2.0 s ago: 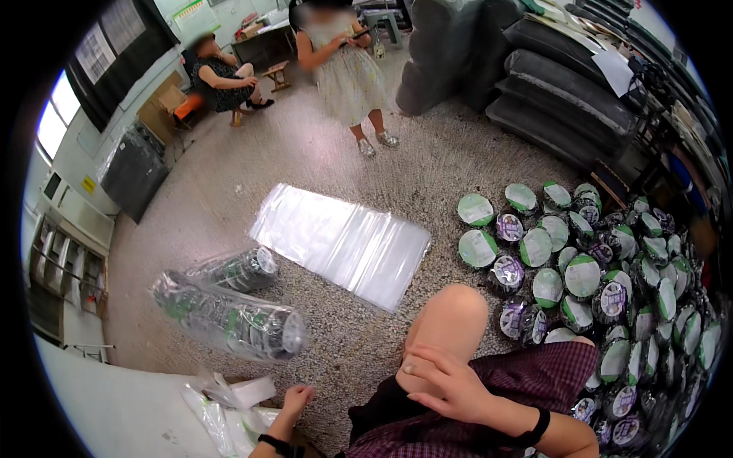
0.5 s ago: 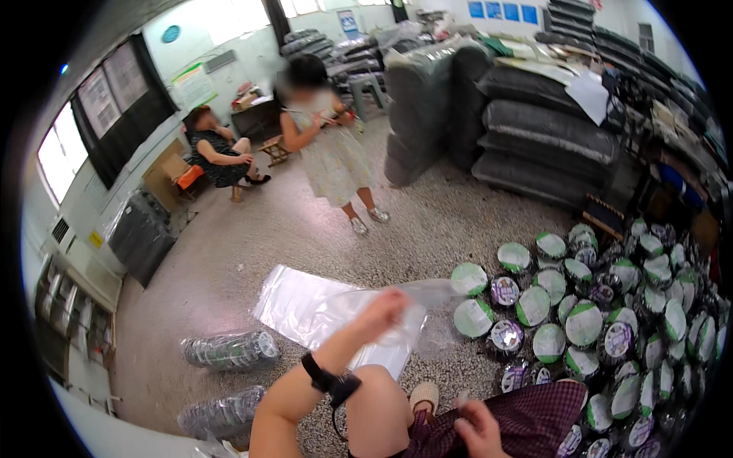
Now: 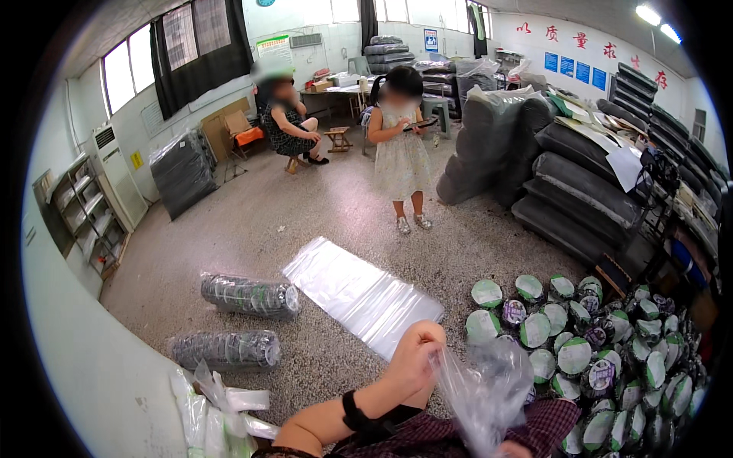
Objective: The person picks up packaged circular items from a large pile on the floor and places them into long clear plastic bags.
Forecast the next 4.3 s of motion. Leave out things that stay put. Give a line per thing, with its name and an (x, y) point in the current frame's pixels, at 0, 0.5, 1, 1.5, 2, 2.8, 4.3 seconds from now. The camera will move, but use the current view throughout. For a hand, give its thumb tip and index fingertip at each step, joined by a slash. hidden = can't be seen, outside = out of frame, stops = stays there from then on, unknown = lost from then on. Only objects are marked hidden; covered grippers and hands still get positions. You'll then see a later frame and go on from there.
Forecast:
long clear plastic bag: (483, 389) (520, 370) (522, 363) (509, 360) (508, 345) (499, 359) (440, 331)
left hand: (444, 350)/(443, 352) (464, 334)/(485, 349) (506, 359)/(505, 364) (491, 357)/(481, 360) (475, 362)/(466, 364) (449, 345)/(455, 348) (433, 323)/(434, 324)
right hand: outside/(498, 447) (589, 407)/(590, 399) (571, 444)/(590, 439) (531, 268)/(538, 248) (479, 171)/(478, 158) (587, 207)/(582, 192) (537, 345)/(540, 330)

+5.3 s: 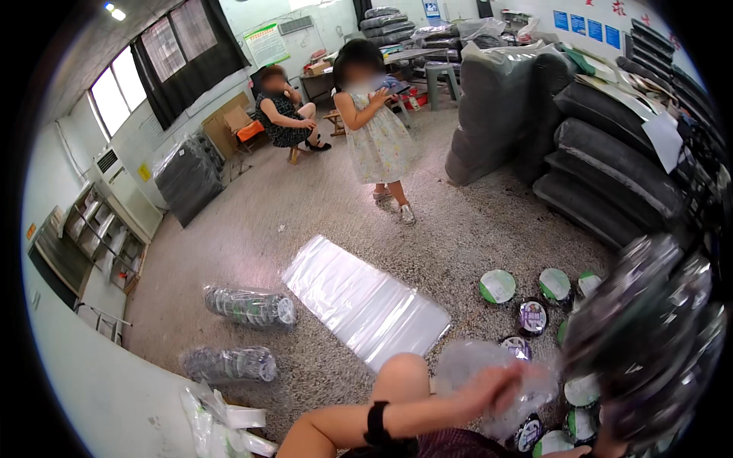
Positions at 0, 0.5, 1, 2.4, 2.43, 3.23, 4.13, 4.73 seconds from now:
long clear plastic bag: (493, 384) (464, 400) (509, 455) outside outside (495, 419) (474, 453) (480, 447)
stack of round seaweed packages: (641, 338) (587, 354) hidden (501, 451) (500, 450) (503, 411) (496, 445) (514, 430)
stack of round seaweed packages: hidden hidden hidden (604, 405) (604, 405) (576, 385) (540, 424) (564, 391)
left hand: (508, 356)/(530, 371) (451, 388)/(460, 377) (519, 421)/(539, 425) (458, 431)/(480, 450) (453, 425)/(476, 441) (453, 413)/(468, 405) (454, 417)/(451, 416) (427, 409)/(419, 407)
right hand: (594, 382)/(586, 353) (592, 392)/(631, 358) unknown

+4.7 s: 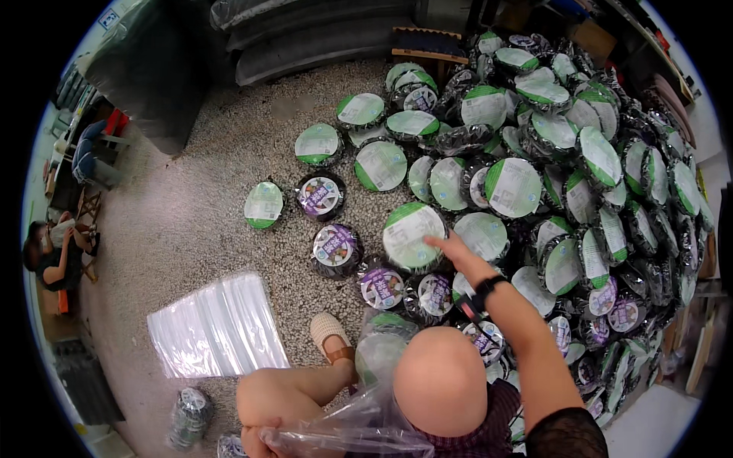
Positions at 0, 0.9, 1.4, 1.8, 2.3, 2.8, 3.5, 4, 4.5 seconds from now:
long clear plastic bag: (366, 401) (360, 391) (364, 423) (398, 413) outside (344, 387) (373, 442) (337, 447) (365, 454)
stack of round seaweed packages: (384, 349) (366, 356) hidden hidden hidden hidden hidden hidden hidden
stack of round seaweed packages: (415, 236) (513, 186) (359, 423) (387, 395) outside (366, 346) outside outside hidden
stack of round seaweed packages: hidden hidden hidden hidden (625, 323) (559, 263) (459, 266) (442, 202) outside
left hand: (265, 438)/(269, 430) (281, 409)/(283, 407) (298, 389)/(322, 376) outside/(453, 448) outside (273, 411)/(275, 402) outside/(335, 454) outside/(318, 451) outside/(356, 450)
right hand: (416, 248)/(424, 234) (515, 200)/(507, 197) (428, 406)/(430, 360) (413, 393)/(400, 376) (531, 438)/(517, 426) (562, 273)/(562, 269) (480, 277)/(494, 248) (463, 221)/(463, 207) (403, 451)/(366, 431)

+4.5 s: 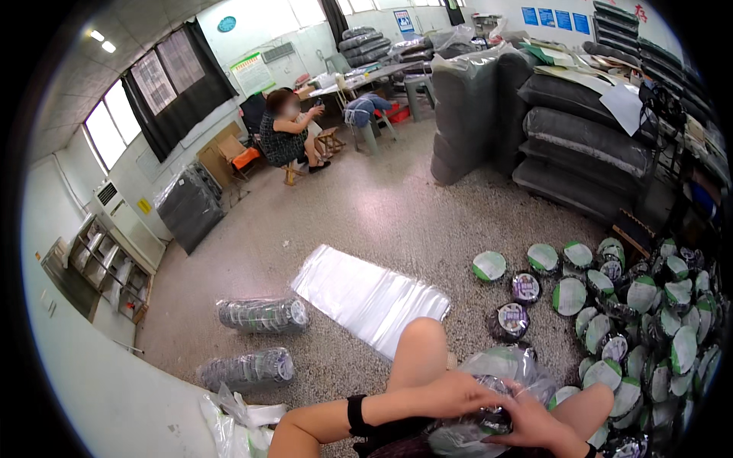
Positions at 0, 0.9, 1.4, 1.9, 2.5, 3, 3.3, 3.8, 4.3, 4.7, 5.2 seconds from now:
long clear plastic bag: (490, 403) (535, 416) (484, 376) (498, 378) (509, 386) (481, 412) (493, 426) (499, 417) (463, 411) (494, 369) (499, 336)
stack of round seaweed packages: (475, 424) (632, 401) (534, 365) (545, 354) (562, 354) hidden hidden hidden hidden hidden hidden
stack of round seaweed packages: hidden (600, 370) (600, 370) (617, 399) (562, 390) (495, 391) (488, 427) (490, 405) (457, 386) (481, 369) (497, 330)
stack of purple-label seaweed packages: (518, 358) (518, 358) (518, 358) (518, 358) (518, 358) (518, 358) (518, 358) (519, 359) (521, 359) (522, 360) (503, 324)
left hand: (487, 396)/(500, 389) (470, 379)/(483, 374) (486, 390)/(482, 394) (487, 400)/(486, 406) (476, 383)/(474, 393) (463, 327)/(483, 334) (485, 428)/(505, 417) (424, 298)/(450, 318) (477, 380)/(477, 383) (466, 374)/(465, 381) (480, 343)/(477, 345)
right hand: (496, 429)/(500, 393) outside (616, 363)/(621, 358) (617, 409)/(625, 420) (571, 400)/(585, 404) (526, 426)/(547, 386) (513, 433)/(502, 427) outside (551, 415)/(542, 381) (523, 359)/(543, 348) (510, 325)/(523, 325)

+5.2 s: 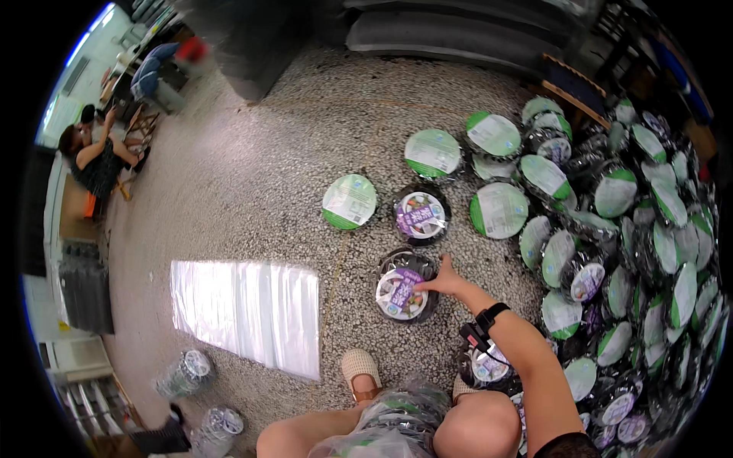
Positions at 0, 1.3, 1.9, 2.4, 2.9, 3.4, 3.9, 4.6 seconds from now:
long clear plastic bag: (389, 429) outside hidden hidden hidden hidden hidden hidden
stack of round seaweed packages: (378, 444) outside hidden hidden hidden hidden hidden hidden
stack of purple-label seaweed packages: (404, 290) (705, 341) hidden hidden hidden hidden hidden hidden
right hand: (415, 286)/(435, 264) (677, 329)/(717, 283) unknown

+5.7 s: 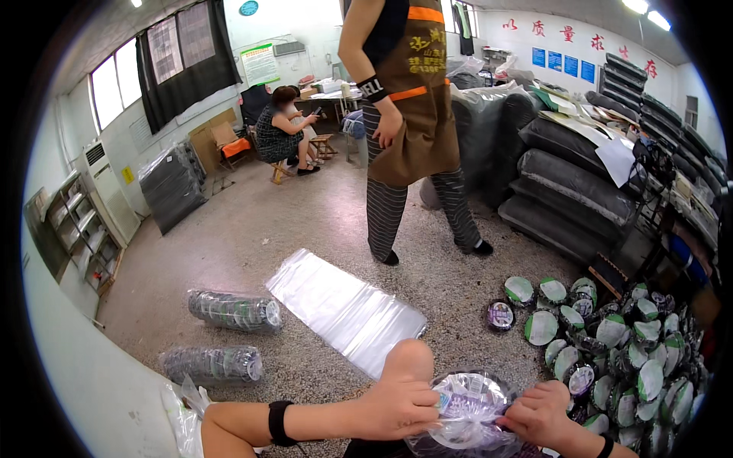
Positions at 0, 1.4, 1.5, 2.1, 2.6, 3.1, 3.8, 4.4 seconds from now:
long clear plastic bag: (467, 414) (511, 424) (511, 419) (597, 456) (590, 422) (535, 357) (415, 324) (280, 312)
stack of purple-label seaweed packages: (467, 403) (480, 413) (479, 404) outside hidden hidden hidden hidden
left hand: (439, 431)/(433, 423) (475, 402)/(478, 390) (463, 423)/(463, 412) (435, 383)/(430, 385) (531, 379)/(525, 339) (467, 338)/(460, 315) (351, 319)/(367, 318) (411, 344)/(417, 341)
right hand: (498, 423)/(518, 420) (492, 392)/(493, 387) (492, 391)/(497, 386) unknown

